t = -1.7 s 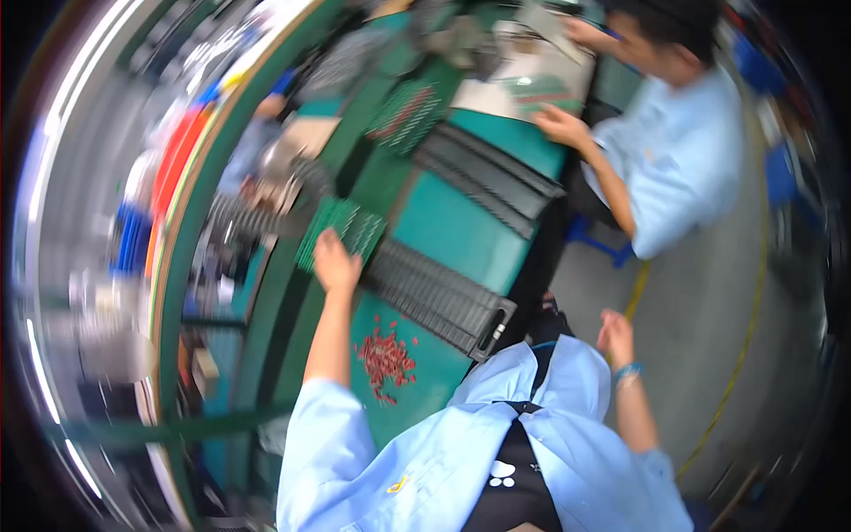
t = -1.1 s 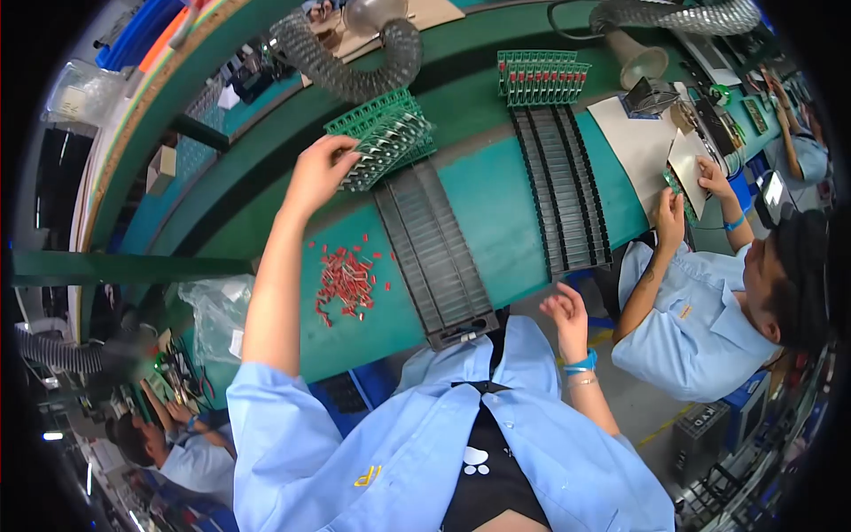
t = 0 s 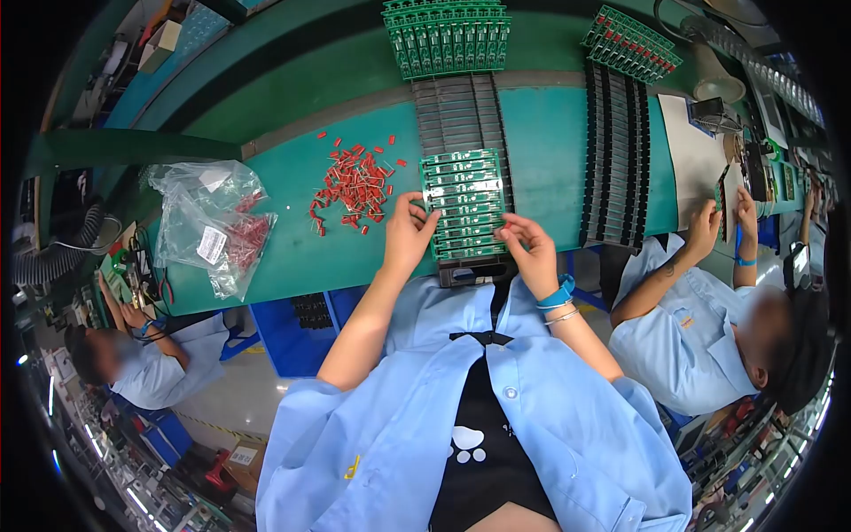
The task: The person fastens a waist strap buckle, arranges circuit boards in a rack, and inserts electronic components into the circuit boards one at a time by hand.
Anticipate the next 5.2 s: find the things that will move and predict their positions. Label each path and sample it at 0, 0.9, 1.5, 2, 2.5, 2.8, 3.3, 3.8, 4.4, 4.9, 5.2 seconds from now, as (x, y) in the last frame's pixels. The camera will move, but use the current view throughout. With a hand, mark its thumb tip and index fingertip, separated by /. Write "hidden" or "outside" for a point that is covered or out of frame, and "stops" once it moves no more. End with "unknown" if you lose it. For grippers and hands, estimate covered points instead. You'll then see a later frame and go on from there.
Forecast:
small red capacitor: (503, 230) (484, 160) (495, 164) (492, 166) (488, 164) (486, 162) (485, 163) hidden hidden hidden hidden
left hand: (433, 215)/(422, 202) (418, 193)/(416, 173) (400, 220)/(393, 203) (414, 219)/(409, 201) (428, 225)/(426, 206) (427, 227)/(425, 207) (425, 227)/(425, 208) (422, 229)/(424, 212) stops
right hand: (504, 237)/(505, 218) (480, 162)/(484, 149) (484, 165)/(492, 151) (481, 164)/(491, 151) (478, 161)/(488, 152) (477, 159)/(489, 151) (479, 161)/(489, 153) (477, 165)/(485, 159) (472, 166)/(473, 157) (483, 165)/(480, 163) (474, 164)/(470, 156)

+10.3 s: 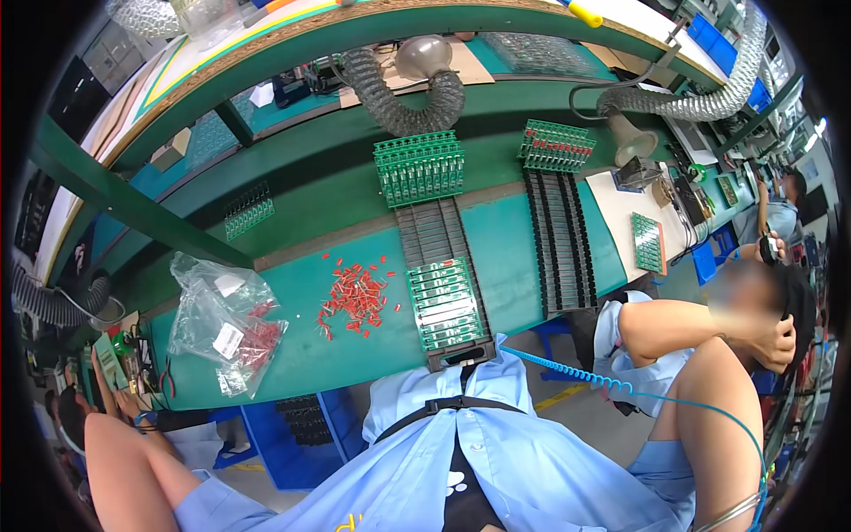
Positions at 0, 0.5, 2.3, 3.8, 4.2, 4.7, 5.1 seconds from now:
green circuit board panel: (249, 210) (249, 210) (249, 210) (303, 182) (290, 164) (269, 283) (275, 313)

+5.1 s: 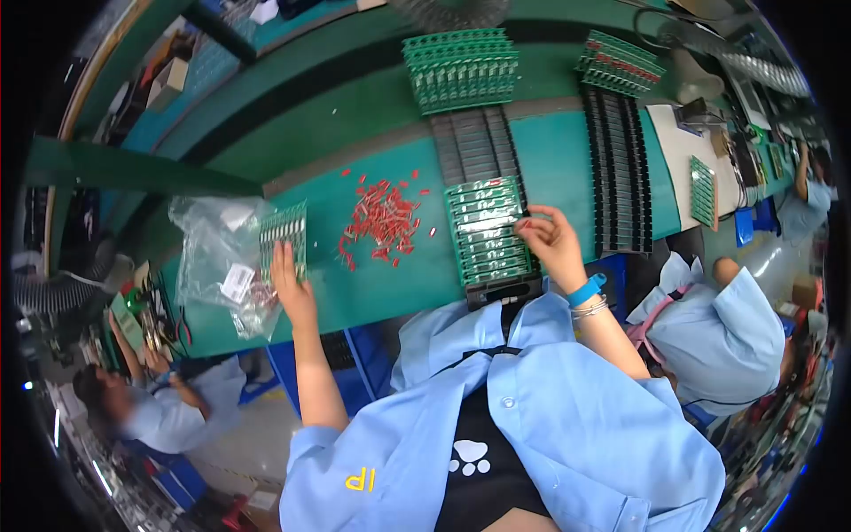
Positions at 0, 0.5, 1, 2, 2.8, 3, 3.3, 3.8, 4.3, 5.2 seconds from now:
green circuit board panel: (283, 242) (322, 223) (311, 222) (311, 211) (273, 303) (276, 306) (273, 275) (276, 266) stops
small red capacitor: (521, 225) (509, 202) (506, 197) (497, 192) stops
small red capacitor: hidden hidden hidden hidden hidden hidden hidden (518, 265) (513, 244) (505, 208)
left hand: (301, 280)/(289, 244) (327, 264)/(332, 225) (312, 265)/(317, 223) (316, 250)/(303, 220) (296, 335)/(290, 328) (283, 337)/(286, 336) (273, 303)/(276, 305) (353, 288)/(349, 276) (469, 265)/(477, 256) (418, 269)/(417, 250)
right hand: (522, 237)/(523, 221) (509, 210)/(511, 195) (505, 204)/(510, 192) (497, 199)/(503, 193) (431, 228)/(431, 221) (434, 231)/(432, 223) (440, 249)/(436, 242) (521, 269)/(518, 257) (487, 281)/(489, 269) (510, 215)/(508, 203)

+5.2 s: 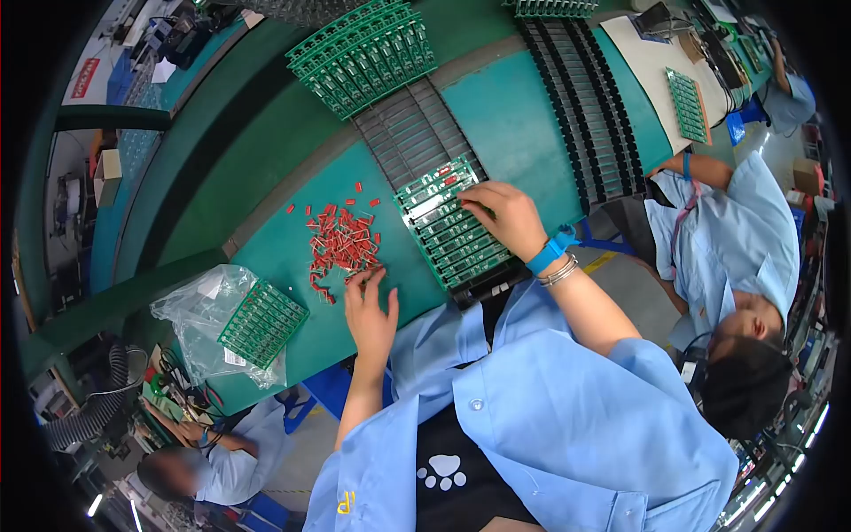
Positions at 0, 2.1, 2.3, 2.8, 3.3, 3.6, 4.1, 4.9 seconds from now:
small red capacitor: (461, 201) hidden (463, 185) (463, 182) (458, 190) (456, 193) (458, 190) hidden
small red capacitor: hidden (388, 282) (388, 281) (390, 282) (392, 284) (393, 284) (395, 287) (388, 299)
right hand: (470, 207)/(463, 194) (467, 191)/(460, 183) (469, 189)/(463, 181) (468, 186)/(464, 179) (464, 194)/(460, 186) stops

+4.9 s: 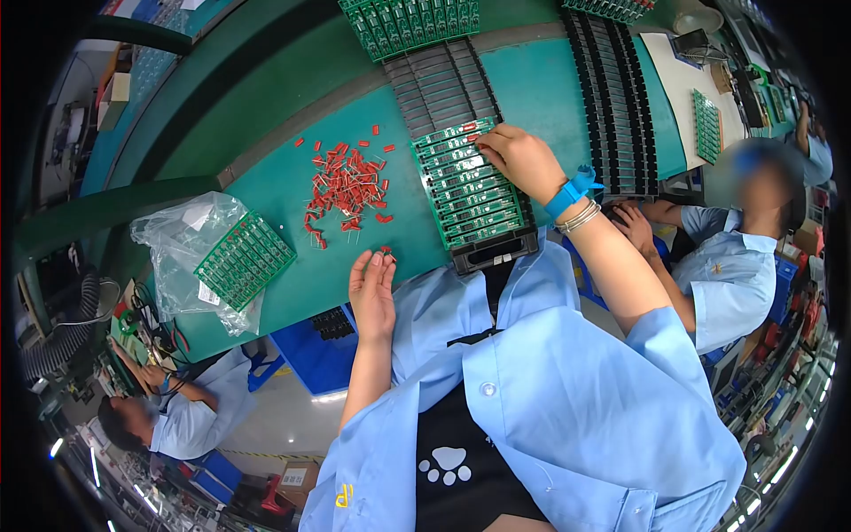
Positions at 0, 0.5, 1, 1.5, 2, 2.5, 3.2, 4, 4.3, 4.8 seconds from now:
small red capacitor: (386, 250) (393, 231) (399, 203) stops
left hand: (374, 263)/(369, 252) (386, 240)/(378, 232) (403, 211)/(400, 203) (420, 284)/(421, 273) (427, 290)/(426, 283) (420, 273)/(425, 267) (555, 424)/(559, 422) (524, 350)/(524, 345) (493, 317)/(492, 312) (514, 408)/(522, 385)
right hand: (486, 150)/(483, 142) (487, 147)/(484, 140) (494, 152)/(490, 150) (483, 155)/(485, 154) (546, 244)/(547, 248) (513, 273)/(506, 270) (511, 322)/(523, 322) (520, 306)/(519, 309) (554, 313)/(550, 313) (541, 308)/(543, 299)

